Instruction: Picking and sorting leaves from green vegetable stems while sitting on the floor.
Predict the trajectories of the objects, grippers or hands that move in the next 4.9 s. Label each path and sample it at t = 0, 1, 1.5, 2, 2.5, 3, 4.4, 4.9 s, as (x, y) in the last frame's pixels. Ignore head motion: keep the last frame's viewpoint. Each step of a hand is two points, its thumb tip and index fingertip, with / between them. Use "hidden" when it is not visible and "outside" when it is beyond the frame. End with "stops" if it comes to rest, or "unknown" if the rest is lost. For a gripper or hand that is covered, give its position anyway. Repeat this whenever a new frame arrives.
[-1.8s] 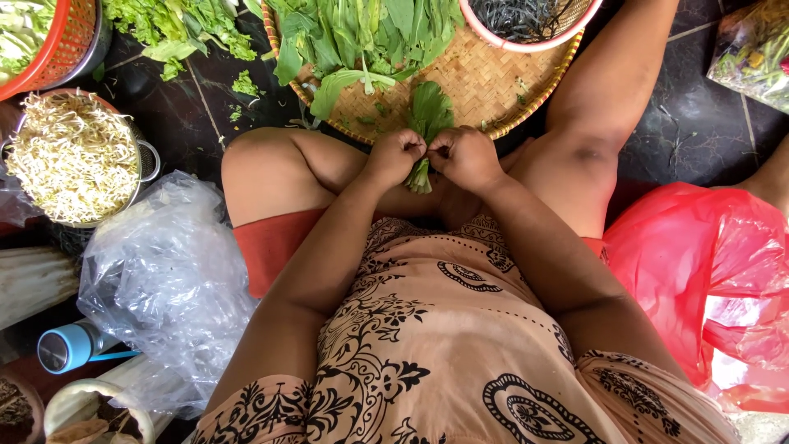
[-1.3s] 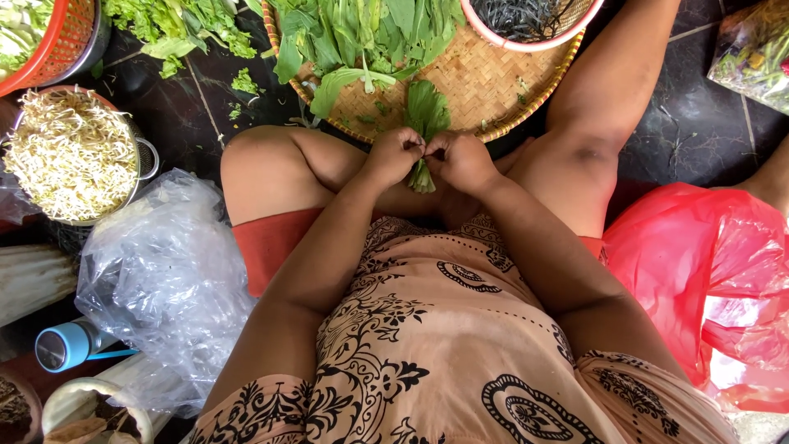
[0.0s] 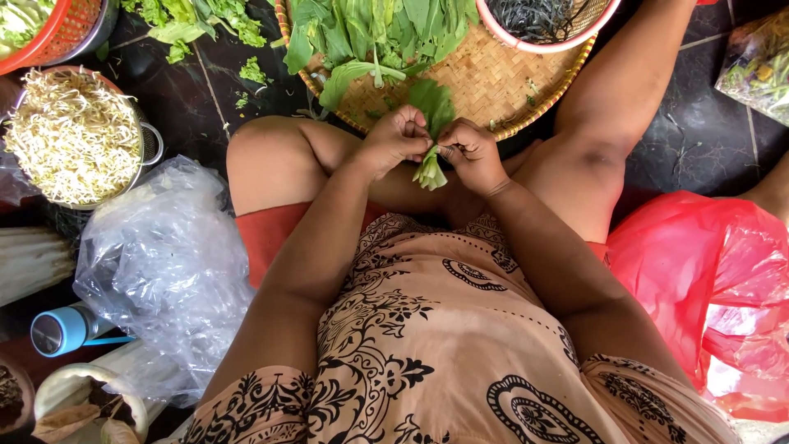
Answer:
small bundle of leafy greens: (430, 133) (423, 111) outside hidden hidden hidden hidden hidden
bunch of leafy greens with pale stems: hidden hidden hidden hidden hidden outside (408, 1) (428, 61)
left hand: (429, 145)/(424, 124) (416, 126)/(415, 118) (365, 85)/(354, 66) (348, 65)/(336, 52) (387, 73)/(380, 56) (387, 68)/(382, 50) (367, 50)/(343, 18) (399, 68)/(390, 46)
right hand: (433, 142)/(437, 144) (434, 135)/(442, 133) (454, 20)/outside outside outside outside outside (419, 41)/(423, 18)

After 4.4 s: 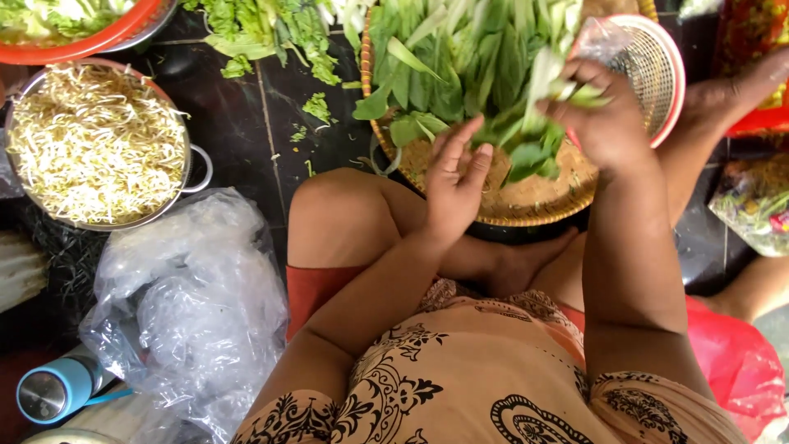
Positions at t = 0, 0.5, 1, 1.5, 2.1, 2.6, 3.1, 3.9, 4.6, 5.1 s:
bunch of leafy greens with pale stems: (536, 117) (546, 176) (575, 160) (475, 166) (456, 152) (469, 165) (474, 163) (497, 183) (485, 158) (485, 159)
single leafy green stalk: hidden hidden (593, 241) (593, 241) (546, 221) (587, 147) (507, 151) hidden hidden hidden
left hand: (493, 154)/(482, 123) (515, 174)/(516, 155) (473, 152)/(450, 114) (481, 142)/(494, 171) (477, 161)/(479, 149) (480, 159)/(493, 171) (495, 180)/(492, 180) (517, 211)/(504, 200) (505, 172)/(508, 166) (497, 185)/(489, 178)
right hand: (543, 109)/(554, 81) (543, 158)/(549, 137) (596, 128)/(604, 121) (472, 209)/(481, 184) (482, 213)/(482, 202) (543, 182)/(552, 178) (512, 215)/(501, 213) (506, 178)/(521, 166) (494, 197)/(500, 187) (500, 198)/(508, 183)

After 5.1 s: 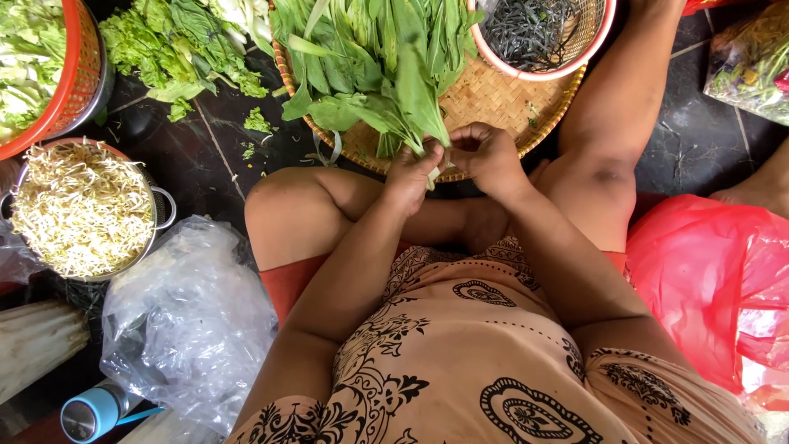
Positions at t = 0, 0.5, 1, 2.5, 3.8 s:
bunch of leafy greens with pale stems: (417, 123) (393, 123) (424, 123) (429, 124) (432, 112)
left hand: (439, 144)/(434, 140) (419, 129)/(425, 143) (436, 142)/(443, 155) (441, 159)/(444, 161) (433, 157)/(439, 153)
right hand: (439, 157)/(444, 139) (420, 181)/(411, 165) (441, 163)/(436, 165) (442, 184)/(448, 155) (463, 135)/(452, 122)

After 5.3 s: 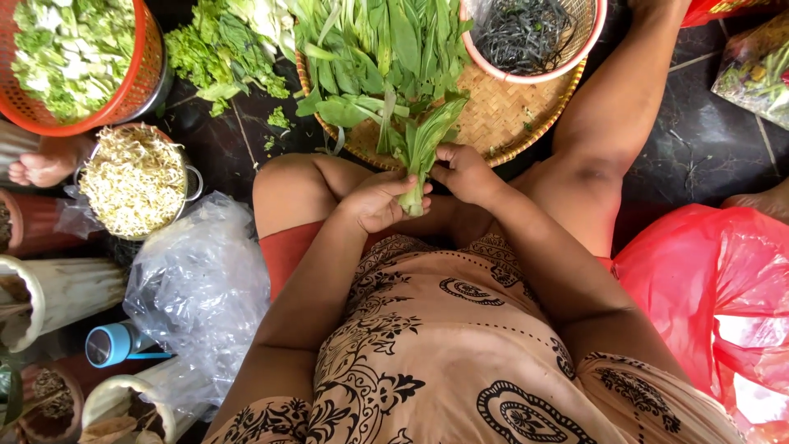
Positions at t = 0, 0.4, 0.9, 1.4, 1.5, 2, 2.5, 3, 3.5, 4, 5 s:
bunch of leafy greens with pale stems: (422, 150) (386, 127) (423, 132) (430, 132) (431, 131) (432, 136) (420, 142) (420, 154) (437, 177) (429, 165) (422, 162)
left hand: (414, 175)/(420, 176) (392, 155)/(387, 151) (416, 179)/(409, 167) (422, 179)/(415, 168) (419, 178)/(414, 166) (423, 178)/(414, 165) (415, 169)/(407, 153) (417, 169)/(417, 169) (429, 184)/(426, 183) (418, 174)/(418, 171) (413, 172)/(415, 174)
right hand: (428, 172)/(423, 167) (437, 171)/(433, 166) (417, 169)/(411, 159) (416, 165)/(410, 150) (418, 163)/(415, 144) (416, 167)/(411, 159) (427, 180)/(420, 178) (428, 174)/(424, 147) (418, 170)/(412, 140) (448, 140)/(440, 121) (417, 184)/(417, 178)

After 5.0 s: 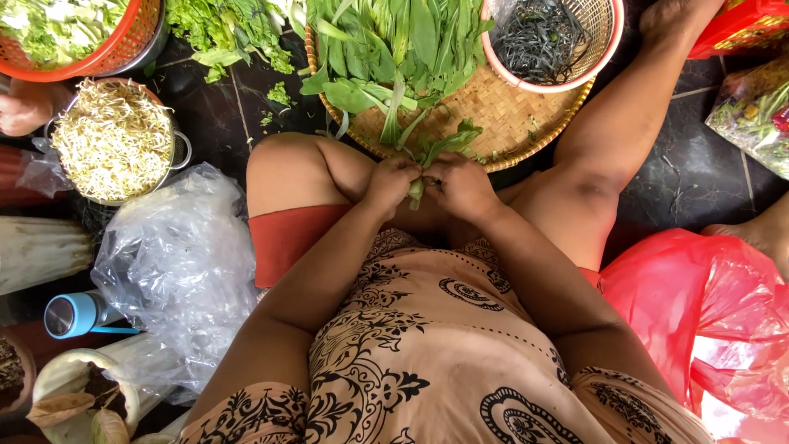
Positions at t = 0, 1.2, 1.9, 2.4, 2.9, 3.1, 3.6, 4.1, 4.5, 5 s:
bunch of leafy greens with pale stems: (432, 158) (420, 146) (424, 146) (426, 147) (425, 151) (425, 150) (430, 144) (427, 164) (410, 144) (418, 156)
left hand: (421, 167)/(421, 170) (418, 164)/(416, 167) (421, 165)/(419, 164) (420, 169)/(418, 169) (419, 169)/(418, 169) (419, 168)/(418, 168) (416, 161)/(418, 163) (440, 191)/(439, 191) (427, 172)/(414, 158) (425, 172)/(426, 173)
right hand: (426, 180)/(425, 174) (425, 172)/(426, 168) (434, 174)/(434, 170) (464, 164)/(460, 150) (444, 173)/(441, 166) (440, 171)/(437, 164) (457, 169)/(457, 168) (450, 169)/(450, 165) (452, 171)/(452, 167) (440, 168)/(434, 153)

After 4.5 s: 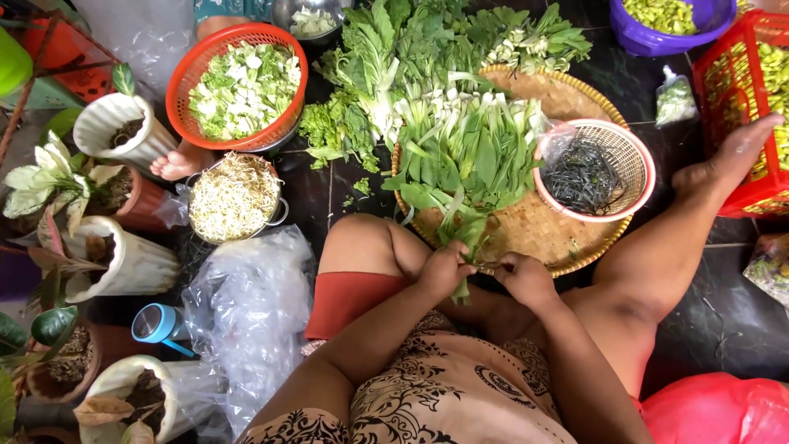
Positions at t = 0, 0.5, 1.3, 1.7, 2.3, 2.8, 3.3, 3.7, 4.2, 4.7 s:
left hand: (476, 269)/(467, 256) (475, 269)/(475, 270) (474, 261)/(477, 268) (471, 259)/(474, 264) (468, 264)/(462, 241) (466, 265)/(463, 239) (463, 260)/(447, 229) (465, 255)/(456, 226) (476, 258)/(479, 253) (469, 257)/(465, 259)
right hand: (498, 272)/(499, 270) (489, 266)/(484, 253) (476, 267)/(479, 258) (475, 268)/(483, 263) (477, 260)/(478, 258) (475, 264)/(472, 260) (471, 260)/(476, 260) (476, 258)/(472, 255) (480, 257)/(478, 255) (483, 262)/(480, 257)

